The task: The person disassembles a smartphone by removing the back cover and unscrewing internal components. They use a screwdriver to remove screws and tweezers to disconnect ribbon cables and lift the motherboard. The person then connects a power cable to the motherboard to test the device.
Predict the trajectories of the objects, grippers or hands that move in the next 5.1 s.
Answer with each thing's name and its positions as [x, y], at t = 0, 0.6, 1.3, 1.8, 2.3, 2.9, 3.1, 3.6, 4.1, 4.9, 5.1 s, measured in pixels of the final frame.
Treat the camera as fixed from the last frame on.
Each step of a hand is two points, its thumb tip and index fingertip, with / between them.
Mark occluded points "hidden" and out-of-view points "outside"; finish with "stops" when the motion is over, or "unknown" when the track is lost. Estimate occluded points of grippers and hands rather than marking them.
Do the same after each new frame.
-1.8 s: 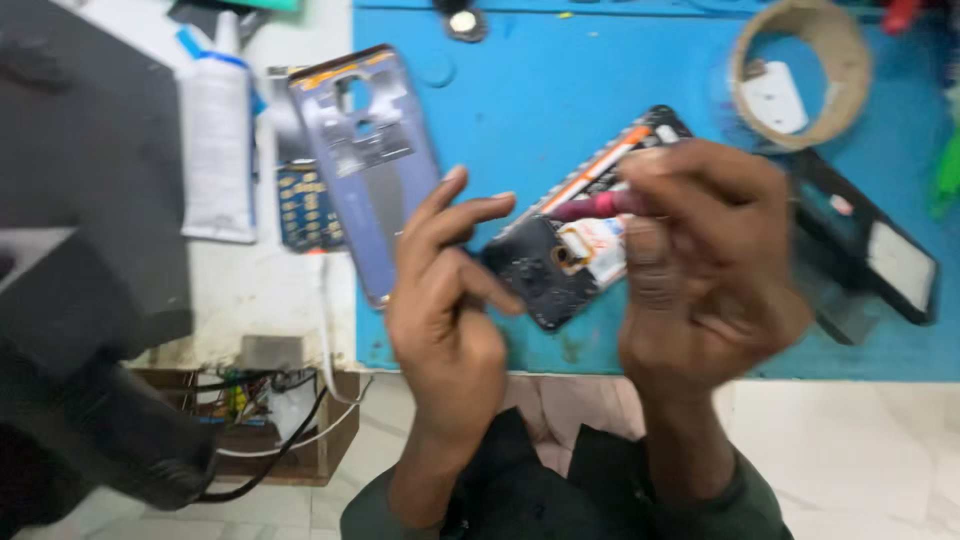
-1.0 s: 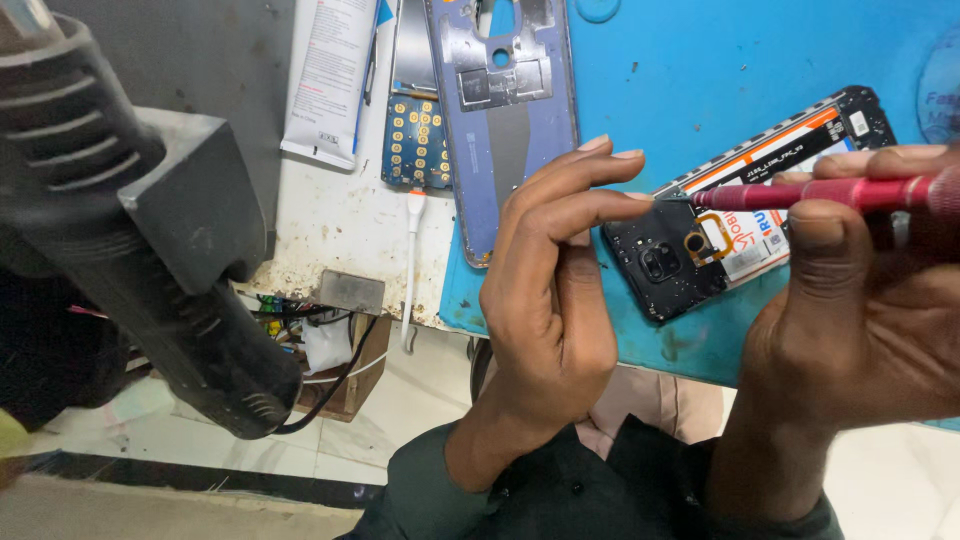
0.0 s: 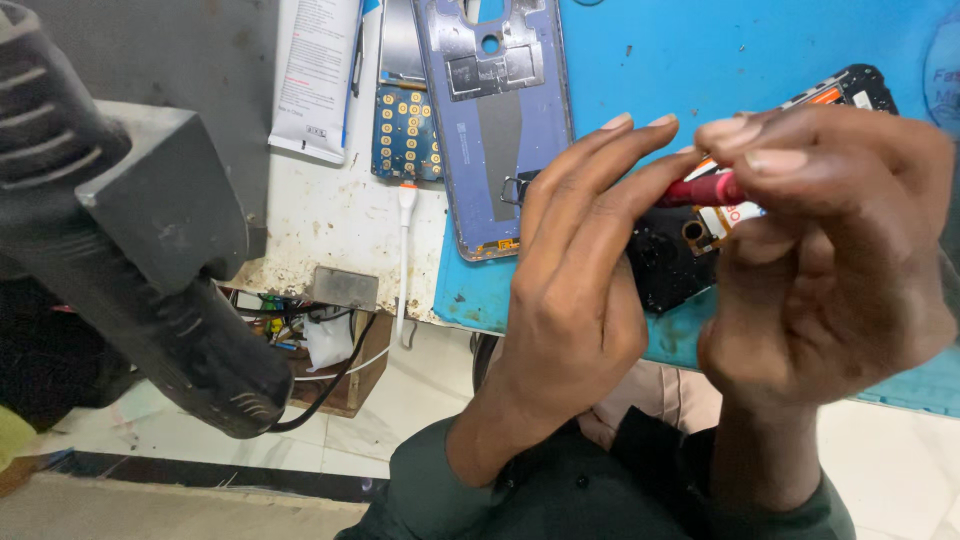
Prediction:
red precision screwdriver: [708, 189] [742, 177] [763, 215] [934, 254] outside [944, 188] [924, 198] [872, 249] [853, 269] [922, 191] outside
opened smartphone body with battery: [720, 218] [755, 185] [755, 185] [755, 185] [755, 185] [755, 185] [755, 185] [755, 185] [755, 185] [770, 188] [775, 194]
black motherboard cover plate: [665, 262] [665, 262] [665, 262] [665, 262] [665, 262] [665, 262] [665, 262] [665, 262] [661, 243] [669, 244] [657, 235]
left hand: [617, 226]/[676, 166] [594, 242]/[654, 210] [564, 236]/[609, 220] [653, 214]/[643, 185] [647, 215]/[660, 164] [650, 211]/[658, 184] [614, 257]/[630, 226] [610, 247]/[619, 229] [669, 284]/[644, 237] [744, 284]/[717, 217] [712, 343]/[744, 262]
right hand: [798, 226]/[799, 169] [804, 238]/[804, 170] [820, 257]/[796, 208] [950, 293]/[924, 240] outside [954, 201]/[933, 178] [931, 206]/[911, 187] [802, 204]/[812, 169] [773, 224]/[779, 191] [861, 224]/[837, 201] [898, 239]/[870, 215]

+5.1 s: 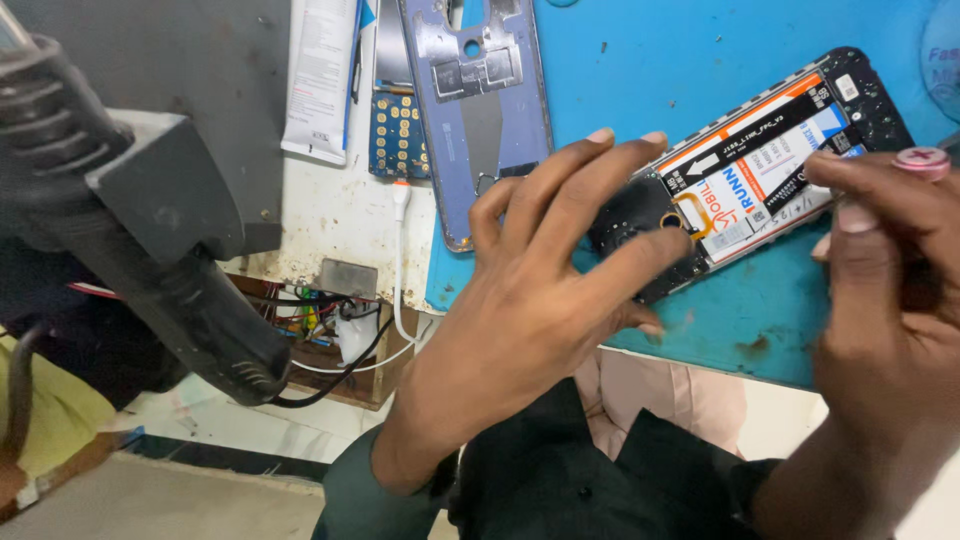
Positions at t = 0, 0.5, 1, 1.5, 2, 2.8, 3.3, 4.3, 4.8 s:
red precision screwdriver: [921, 172] [881, 173] [877, 171] [875, 174] [866, 178] [702, 174] [491, 49] [507, 76] [524, 54]
opened smartphone body with battery: [746, 175] [748, 158] [753, 158] [757, 160] [755, 167] [687, 185] stops
black motherboard cover plate: [633, 222] [644, 226] [649, 229] [654, 232] [664, 257] [594, 172] [446, 115] [459, 119] [451, 112]
left hand: [656, 322]/[678, 239] [619, 264]/[700, 250] [636, 244]/[736, 202] [671, 289]/[734, 223] [662, 299]/[707, 213] [598, 228]/[553, 92] [420, 150]/[361, 98] [434, 178]/[361, 86] [447, 180]/[360, 81]
right hand: [849, 214]/[820, 190] [823, 199]/[803, 186] [815, 204]/[805, 191] [807, 209]/[799, 194] [803, 221]/[794, 200] [632, 171]/[633, 138] [476, 113]/[462, 81] [509, 173]/[483, 108] [511, 146]/[461, 103]

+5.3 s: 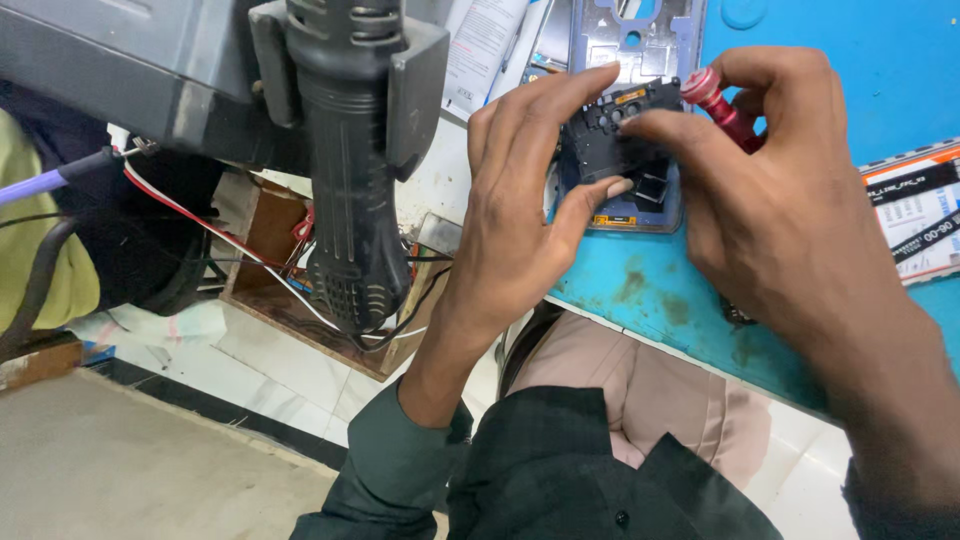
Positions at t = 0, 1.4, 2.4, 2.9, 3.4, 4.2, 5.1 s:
red precision screwdriver: [727, 117] [907, 133] outside outside outside [826, 94] [865, 94]
opened smartphone body with battery: [907, 218] [907, 218] [907, 218] [907, 218] [907, 218] [907, 218] [866, 246]
black motherboard cover plate: [618, 131] [657, 156] [626, 56] stops
left hand: [616, 186]/[598, 86] [607, 176]/[628, 135] [692, 265]/[692, 231] [703, 288]/[705, 257] [680, 238]/[668, 218] [641, 167]/[639, 152] [636, 149]/[618, 119]
right hand: [712, 161]/[660, 117] [833, 125]/[839, 66] [881, 78]/[875, 60] [890, 78]/[891, 57] [907, 75]/[909, 56] [894, 149]/[832, 130] [836, 323]/[858, 178]

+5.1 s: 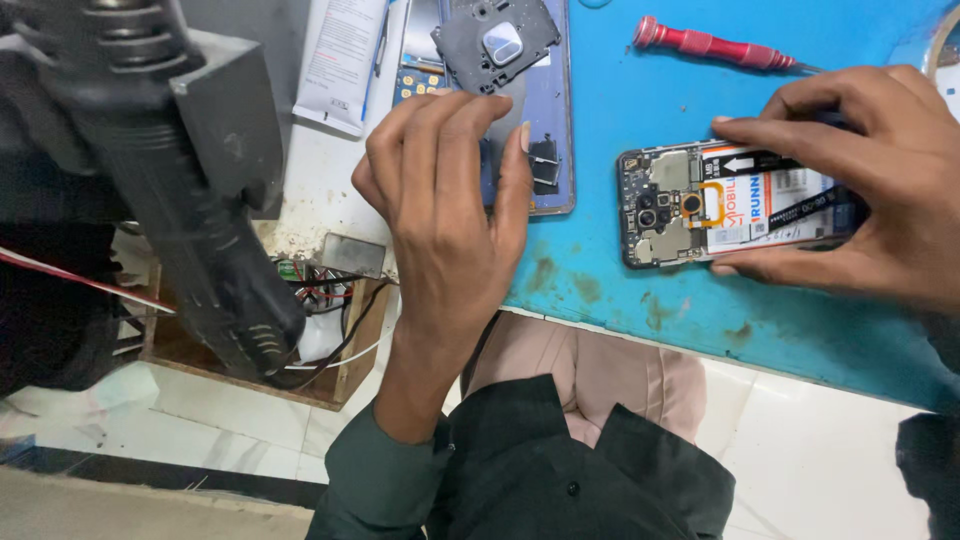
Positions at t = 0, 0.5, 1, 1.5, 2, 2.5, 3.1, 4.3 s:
opened smartphone body with battery: [750, 202] [783, 156] [691, 197] [699, 210] [705, 215] [702, 214] [693, 216] [707, 214]
fingerprint sensor with orange flex cable: [702, 204] [702, 204] [702, 204] [705, 196] [711, 201] [708, 202] hidden [528, 182]
left hand: [523, 143]/[498, 116] [633, 308]/[601, 216] [703, 268]/[679, 173] [710, 272]/[690, 184] [703, 288]/[694, 194] [704, 284]/[696, 190] [705, 260]/[685, 171] [716, 270]/[701, 177]
right hand: [742, 275]/[736, 138] [711, 257]/[848, 57] [721, 252]/[801, 152] [733, 211]/[757, 183] [746, 215]/[763, 168] [752, 200]/[779, 163] [742, 166]/[759, 146] [718, 211]/[729, 168]

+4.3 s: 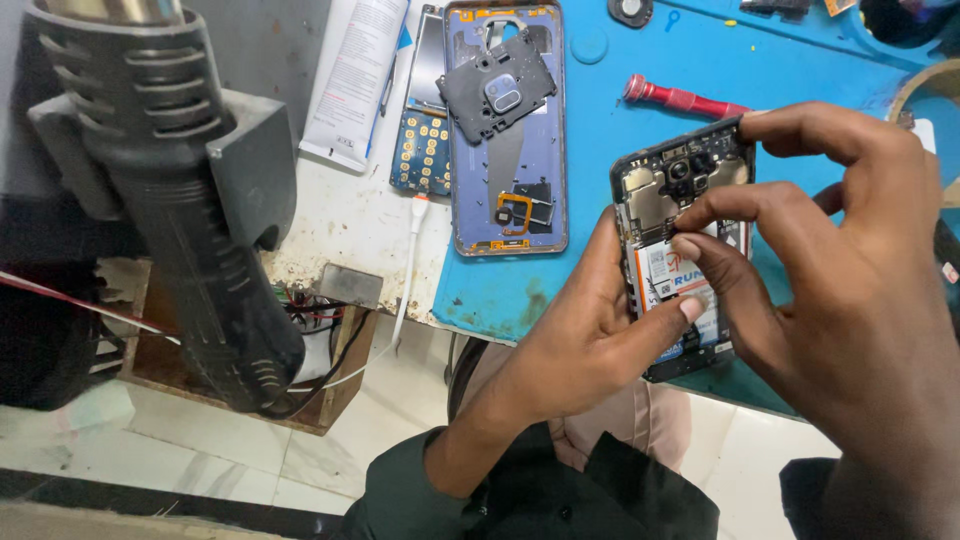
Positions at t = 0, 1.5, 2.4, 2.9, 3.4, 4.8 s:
opened smartphone body with battery: [682, 252] [685, 258] [687, 256] [691, 255] [683, 252] [652, 298]
left hand: [693, 303]/[678, 214] [692, 311]/[684, 216] [697, 309]/[686, 212] [701, 312]/[685, 214] [697, 296]/[682, 207] [650, 278]/[640, 224]
right hand: [693, 248]/[703, 210] [682, 254]/[702, 221] [749, 241]/[775, 209] [750, 233]/[775, 200] [816, 227]/[835, 196] outside

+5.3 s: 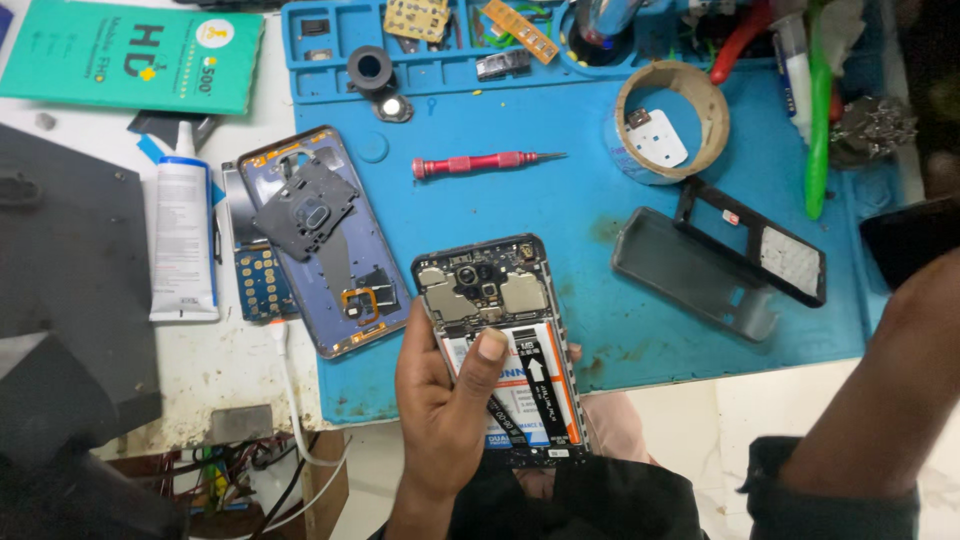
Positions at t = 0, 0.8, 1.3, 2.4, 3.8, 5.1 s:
opened smartphone body with battery: [502, 353] [526, 360] [535, 359] [547, 353] stops
curved metal tweezers: hidden [700, 350] [684, 361] [674, 346] [712, 410] [680, 428]
left hand: [493, 335]/[486, 290] [527, 357]/[510, 307] [540, 355]/[515, 311] [547, 353]/[525, 312] [562, 385]/[523, 309] [558, 369]/[521, 303]
right hand: [863, 166]/[870, 158] [640, 330]/[638, 296] [695, 392]/[655, 317] [682, 373]/[678, 335] [682, 421]/[667, 395] [660, 472]/[631, 423]

